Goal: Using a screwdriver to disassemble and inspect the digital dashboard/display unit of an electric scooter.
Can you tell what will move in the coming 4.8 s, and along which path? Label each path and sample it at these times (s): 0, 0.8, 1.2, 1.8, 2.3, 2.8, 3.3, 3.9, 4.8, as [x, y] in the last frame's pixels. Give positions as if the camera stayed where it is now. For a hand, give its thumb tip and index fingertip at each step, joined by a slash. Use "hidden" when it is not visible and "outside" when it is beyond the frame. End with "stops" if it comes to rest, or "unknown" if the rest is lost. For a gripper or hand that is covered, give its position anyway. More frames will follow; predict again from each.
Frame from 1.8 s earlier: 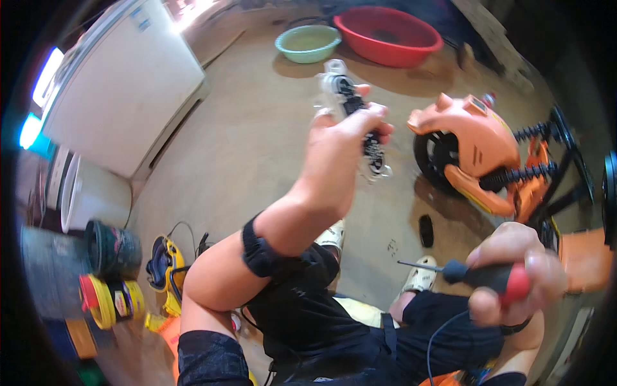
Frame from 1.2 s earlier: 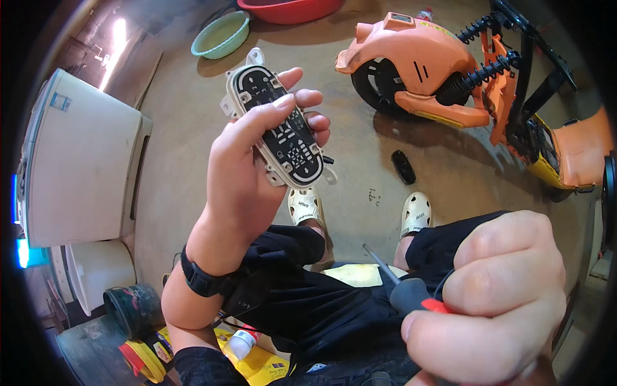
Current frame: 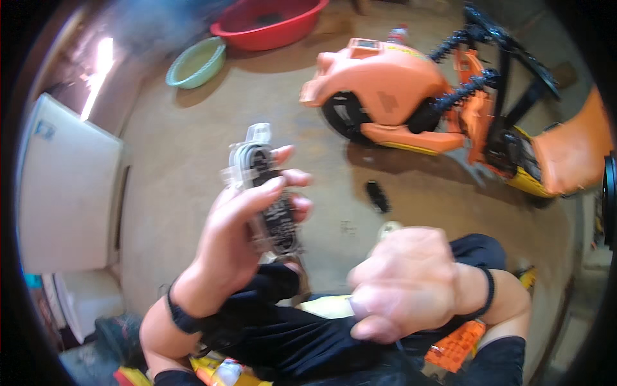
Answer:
white plastic dashboard housing: [256, 198] [317, 218] [318, 225] [320, 222] [302, 203] [311, 202] [319, 196] [313, 190] [315, 194]
black oval display circuit board: [271, 200] [327, 218] [329, 221] [340, 211] [317, 200] [323, 202] [331, 195] [350, 189] [367, 194]
red and black screwdriver: [383, 328] [364, 218] [365, 218] [377, 202] [364, 222] [362, 225] [372, 214] [388, 211] [396, 225]
left hand: [272, 181]/[284, 155] [326, 250]/[335, 216] [332, 256]/[319, 194] [335, 241]/[338, 205] [323, 220]/[317, 183] [334, 230]/[321, 173] [339, 234]/[310, 163] [335, 226]/[293, 151] [322, 235]/[315, 157]
right hand: [353, 323]/[357, 298] [329, 229]/[340, 197] [331, 231]/[340, 198] [345, 208]/[347, 189] [326, 237]/[336, 202] [333, 241]/[336, 201] [341, 228]/[344, 194] [353, 220]/[358, 186] [389, 195]/[365, 167]

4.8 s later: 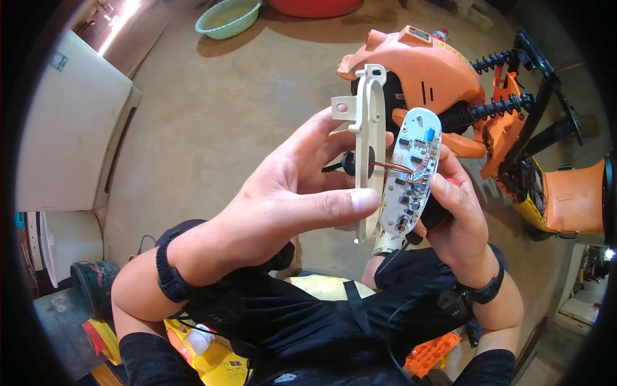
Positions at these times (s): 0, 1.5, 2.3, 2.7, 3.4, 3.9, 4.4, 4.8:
white plastic dashboard housing: [367, 154] [370, 152] [373, 161] [385, 162] [375, 177] [353, 173] [377, 204] [383, 214]
black oval display circuit board: [411, 172] [421, 174] [417, 183] [409, 181] [388, 182] [349, 173] [373, 205] [382, 216]
red and black screwdriver: [434, 212] [439, 215] [448, 209] [443, 207] [432, 210] [421, 206] [397, 225] [407, 214]
left hand: [380, 200]/[365, 118] [384, 206]/[371, 112] [384, 217]/[371, 125] [385, 218]/[382, 138] [396, 222]/[393, 158] [351, 153]/[375, 150] [377, 187]/[392, 186] [389, 208]/[395, 191]
right hand: [437, 178]/[411, 145] [457, 179]/[414, 143] [425, 201]/[427, 154] [406, 202]/[422, 161] [388, 205]/[402, 181] [391, 199]/[389, 164] [368, 224]/[369, 199] [371, 218]/[371, 202]

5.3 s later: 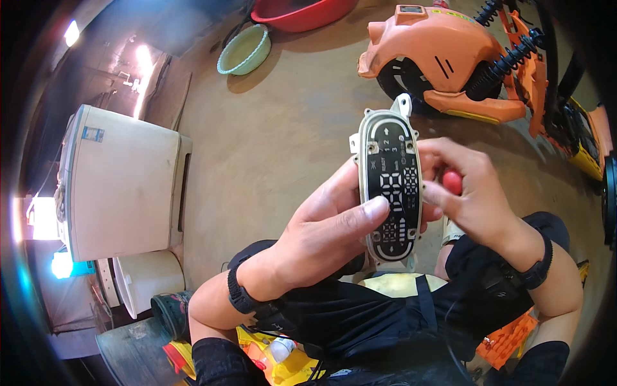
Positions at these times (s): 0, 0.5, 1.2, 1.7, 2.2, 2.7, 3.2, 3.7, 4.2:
black oval display circuit board: [392, 188] [395, 186] [396, 200] [390, 178] [395, 176] [397, 177] [396, 179] [395, 178] [397, 187]
red and black screwdriver: [451, 183] [454, 204] [453, 219] [449, 213] [454, 214] [458, 217] [456, 218] [453, 218] [460, 199]
left hand: [393, 205]/[411, 153] [394, 200]/[399, 150] [396, 212]/[406, 169] [389, 165]/[407, 150] [363, 150]/[405, 140] [367, 152]/[405, 144] [367, 155]/[405, 145] [360, 153]/[403, 144] [364, 151]/[411, 143]
right hand: [422, 187]/[413, 155] [412, 226]/[414, 120] [408, 241]/[407, 146] [410, 238]/[412, 127] [411, 240]/[419, 129] [416, 248]/[419, 128] [416, 246]/[419, 129] [412, 250]/[418, 128] [426, 202]/[421, 110]

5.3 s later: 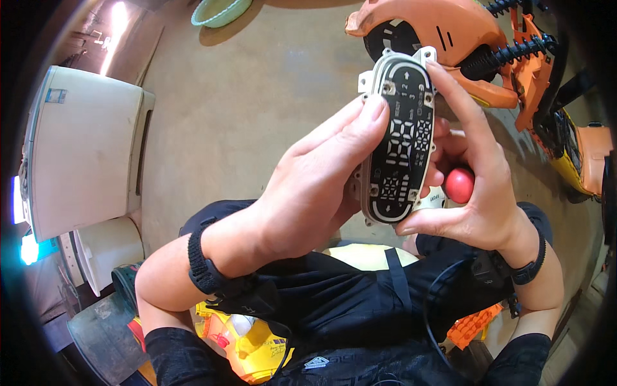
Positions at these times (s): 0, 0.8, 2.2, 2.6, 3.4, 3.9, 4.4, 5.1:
red and black screwdriver: [459, 185] [461, 196] [461, 194] [452, 193] [456, 195] [455, 197] [457, 201] [455, 203]
left hand: [374, 87]/[426, 111] [348, 82]/[417, 113] [379, 95]/[414, 101] [387, 95]/[414, 95] [402, 124]/[416, 99] [405, 132]/[411, 101] [411, 157]/[416, 100] [412, 165]/[422, 116]
right hand: [396, 233]/[432, 67] [394, 224]/[449, 67] [402, 223]/[428, 87] [384, 230]/[435, 76] [396, 220]/[432, 85] [399, 219]/[431, 86] [397, 227]/[452, 91] [396, 229]/[438, 89]

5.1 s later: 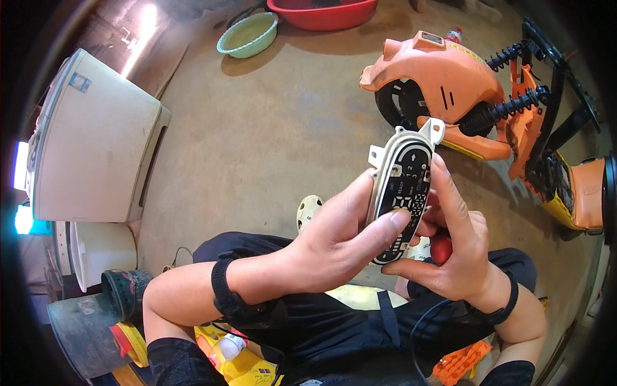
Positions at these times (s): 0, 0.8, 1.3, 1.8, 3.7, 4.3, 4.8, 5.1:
white plastic dashboard housing: [397, 194] [402, 208] [364, 154] [348, 198] [335, 181] [364, 186] [376, 190] [368, 176]
black oval display circuit board: [403, 201] [409, 216] [369, 152] [348, 189] [340, 176] [367, 184] [378, 187] [369, 173]
red and black screwdriver: [441, 248] [442, 261] [454, 199] [412, 181] [451, 166] [529, 152] [533, 155] [522, 166]
small dark screw: hidden hidden hidden hidden hidden [423, 97] [428, 91] [412, 118]
left hand: [406, 218]/[419, 178] [407, 235]/[423, 192] [365, 134]/[390, 113] [331, 180]/[378, 154] [333, 158]/[367, 137] [371, 178]/[353, 147] [377, 176]/[397, 167] [385, 171]/[395, 161]
right hand: [390, 269]/[434, 156] [387, 272]/[439, 170] [435, 188]/[440, 161] [396, 182]/[407, 171] [469, 149]/[462, 147] [575, 163]/[555, 141] [577, 170]/[556, 144] [570, 176]/[546, 149]

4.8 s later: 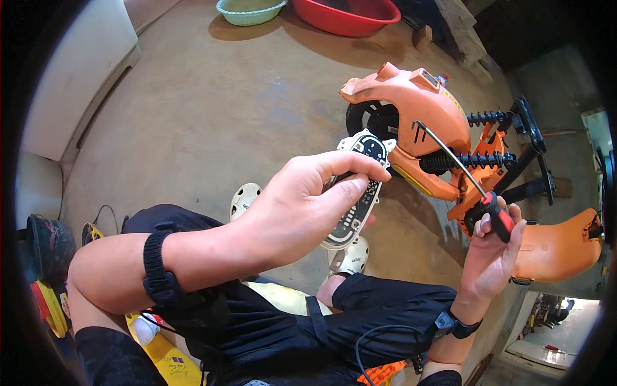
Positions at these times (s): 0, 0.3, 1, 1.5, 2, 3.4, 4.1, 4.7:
white plastic dashboard housing: [357, 197] [355, 182] [355, 178] [355, 180] [354, 163] [340, 177] hidden hidden
black oval display circuit board: [360, 195] [357, 179] [358, 175] [358, 178] [367, 153] [344, 178] hidden hidden
red and black screwdriver: [490, 205] [479, 211] [476, 219] [483, 223] [481, 227] [500, 206] [369, 217] [353, 230]
small dark screw: [415, 123] [392, 141] [379, 159] [380, 170] [372, 182] hidden hidden hidden
left hand: [365, 185]/[380, 182] [380, 183]/[381, 175] [373, 175]/[382, 170] [368, 182]/[374, 174] [361, 193]/[367, 182] [345, 174]/[368, 162] unknown
right hand: [527, 226]/[513, 202] [521, 229]/[505, 203] [521, 236]/[505, 208] [524, 239]/[513, 213] [523, 236]/[516, 209] [531, 233]/[520, 206] [365, 215]/[367, 212] [352, 221]/[353, 220]

